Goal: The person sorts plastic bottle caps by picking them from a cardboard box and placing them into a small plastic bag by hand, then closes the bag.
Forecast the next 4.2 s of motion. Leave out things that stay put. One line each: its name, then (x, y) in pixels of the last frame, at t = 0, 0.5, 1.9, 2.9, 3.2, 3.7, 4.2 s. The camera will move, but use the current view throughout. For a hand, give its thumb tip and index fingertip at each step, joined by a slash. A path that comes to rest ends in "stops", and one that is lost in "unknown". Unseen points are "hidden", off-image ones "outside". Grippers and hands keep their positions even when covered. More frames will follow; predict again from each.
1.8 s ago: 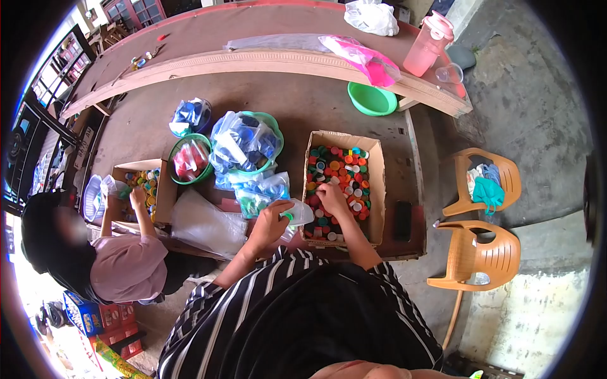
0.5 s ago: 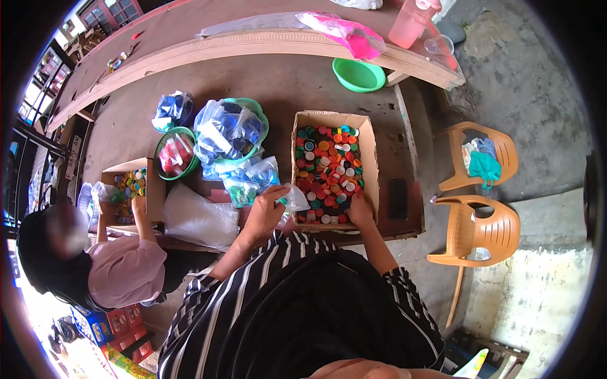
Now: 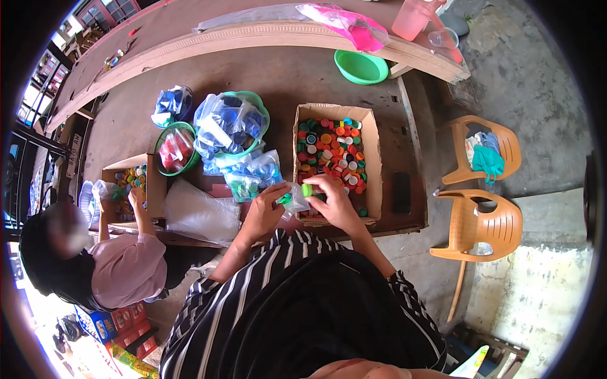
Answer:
small clear plastic bag: (294, 201) (283, 195) (288, 197) (283, 188) (284, 180) (276, 179) (276, 185)
lime green bottle cap: (306, 189) (277, 193) (280, 195) hidden hidden hidden hidden
teal bottle cap: hidden hidden (320, 187) (275, 186) hidden hidden hidden
left hand: (278, 206)/(289, 188) (268, 200)/(277, 181) (272, 201)/(282, 185) (272, 190)/(279, 175) (274, 185)/(281, 170) (265, 181)/(273, 165) (265, 188)/(272, 171)
right hand: (308, 197)/(308, 181) (358, 207)/(358, 204) (319, 192)/(324, 182) (308, 149)/(305, 139) (316, 158)/(315, 146) (312, 152)/(314, 146) (287, 173)/(289, 168)

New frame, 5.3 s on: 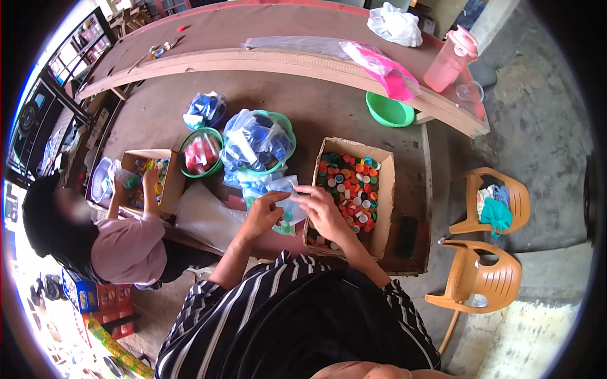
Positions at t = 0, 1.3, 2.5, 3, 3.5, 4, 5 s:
small clear plastic bag: (288, 210) (292, 198) (277, 218) (271, 244) (278, 244) (280, 227) (264, 244)
left hand: (280, 210)/(289, 196) (281, 197)/(290, 185) (275, 214)/(272, 192) (259, 254)/(267, 240) (260, 256)/(265, 252) (261, 233)/(263, 231) (250, 252)/(248, 256)
right hand: (305, 204)/(298, 198) (341, 168)/(342, 162) (288, 217)/(286, 198) (272, 277)/(272, 253) (272, 273)/(278, 259) (279, 240)/(283, 237) (271, 258)/(279, 258)

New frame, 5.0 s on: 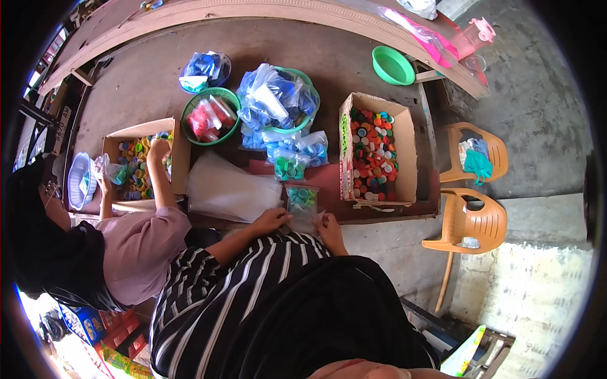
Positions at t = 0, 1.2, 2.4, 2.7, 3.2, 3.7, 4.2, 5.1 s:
small clear plastic bag: (303, 206) (300, 204) (302, 192) (302, 193) (301, 192) (302, 191) (306, 183) (314, 176)
left hand: (291, 218)/(286, 223) (289, 217)/(284, 219) (300, 195)/(297, 192) (299, 195)/(297, 192) (298, 191)/(296, 190) (299, 192)/(295, 187) (295, 194)/(300, 182) (274, 173)/(272, 161)
right hand: (313, 220)/(319, 218) (313, 212)/(318, 212) (312, 195)/(314, 191) (309, 190)/(311, 191) (307, 187)/(310, 188) (306, 185)/(309, 186) (308, 177)/(313, 168) (324, 171)/(321, 165)

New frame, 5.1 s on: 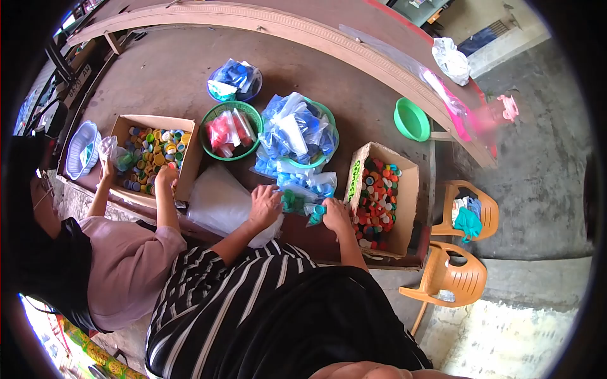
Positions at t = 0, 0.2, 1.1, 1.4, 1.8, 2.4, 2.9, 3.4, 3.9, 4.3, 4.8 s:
small clear plastic bag: hidden hidden (247, 213) (261, 219) (298, 221) (309, 233) (344, 247) (355, 232) (358, 232) (367, 230) (374, 227)
left hand: (281, 205)/(282, 192) (261, 200)/(260, 192) (242, 223)/(243, 215) (258, 216)/(257, 214) (297, 227)/(296, 222) (341, 248)/(336, 241) (343, 242)/(341, 237) (373, 238)/(368, 228) (361, 239)/(367, 237) (367, 232)/(371, 216) (377, 227)/(379, 210)
right hand: (328, 212)/(326, 205) (329, 210)/(330, 205) (298, 230)/(295, 219) (293, 233)/(297, 222) (320, 233)/(316, 228) (331, 249)/(336, 240) (349, 248)/(354, 235) (371, 240)/(374, 229) (380, 208)/(376, 204) (371, 195)/(368, 189) (396, 215)/(398, 207)

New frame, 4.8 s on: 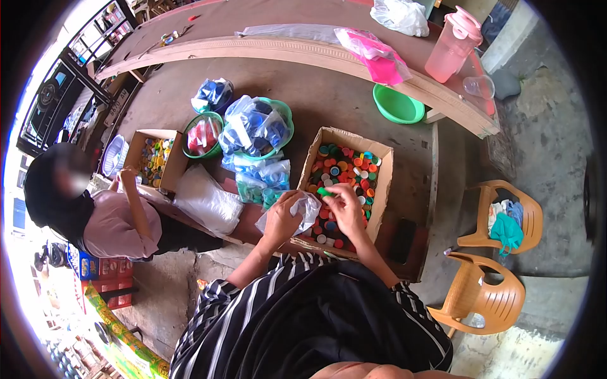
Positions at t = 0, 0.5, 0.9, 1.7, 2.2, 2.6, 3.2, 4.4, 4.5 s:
small clear plastic bag: (296, 212) (289, 216) (262, 216) (283, 219) (284, 220) (281, 217) stops
green bottle cap: (323, 191) (289, 218) hidden hidden hidden hidden hidden hidden hidden
teal bottle cap: hidden hidden hidden (333, 197) (333, 204) (279, 216) hidden hidden hidden
left hand: (298, 213)/(301, 194) (281, 220)/(286, 197) (253, 222)/(258, 197) (274, 226)/(281, 203) (275, 228)/(283, 204) (271, 222)/(279, 199) (270, 216)/(277, 194) (266, 219)/(272, 197) (267, 219)/(273, 199)
right hand: (323, 200)/(326, 190) (322, 187)/(321, 180) (321, 198)/(323, 187) (334, 200)/(333, 195) (333, 207)/(337, 200) (301, 200)/(303, 188) (325, 187)/(325, 179) (314, 208)/(314, 204) (310, 218)/(309, 212)

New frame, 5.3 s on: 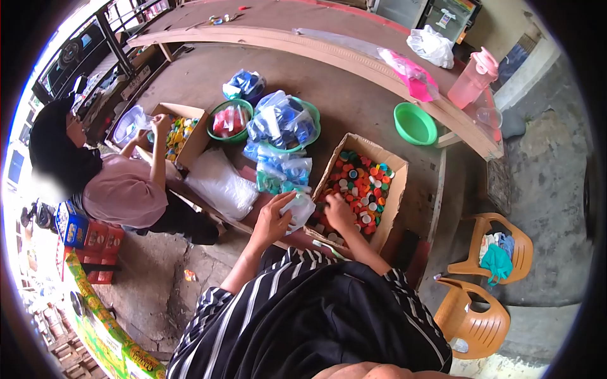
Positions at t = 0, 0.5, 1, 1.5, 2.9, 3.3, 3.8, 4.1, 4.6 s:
small clear plastic bag: (298, 211) (297, 210) (301, 203) (308, 199) (304, 206) (307, 207) (307, 209) (300, 208) (300, 209)
left hand: (289, 214)/(295, 194) (289, 212)/(298, 188) (291, 208)/(302, 187) (297, 202)/(309, 184) (292, 211)/(303, 190) (294, 213)/(304, 193) (295, 215)/(306, 192) (288, 216)/(297, 192) (287, 219)/(295, 194)
right hand: (327, 206)/(327, 201) (310, 207)/(302, 196) (351, 228)/(353, 222) (360, 201)/(363, 200) (350, 234)/(356, 232) (353, 232)/(355, 234) (321, 211)/(322, 205) (332, 224)/(334, 219) (332, 227)/(332, 221)

